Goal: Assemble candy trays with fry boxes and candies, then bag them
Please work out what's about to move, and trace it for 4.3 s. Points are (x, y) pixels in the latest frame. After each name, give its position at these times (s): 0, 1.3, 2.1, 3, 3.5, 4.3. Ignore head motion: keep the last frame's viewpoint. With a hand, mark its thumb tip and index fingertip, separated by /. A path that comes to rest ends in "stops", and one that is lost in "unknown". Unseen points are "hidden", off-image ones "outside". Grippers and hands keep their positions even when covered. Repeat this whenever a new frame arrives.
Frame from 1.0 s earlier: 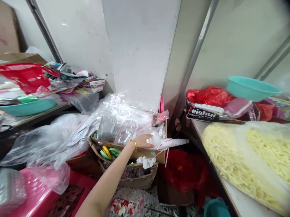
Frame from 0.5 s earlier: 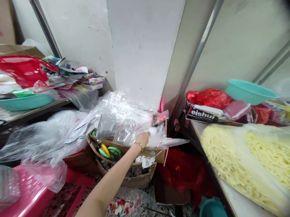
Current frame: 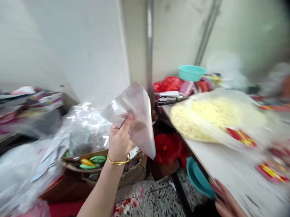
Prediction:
stack of clear plastic bags: (135, 118) outside (289, 216) outside outside (283, 214)
left hand: (132, 118)/(130, 116) (268, 185)/(242, 160) outside outside outside outside

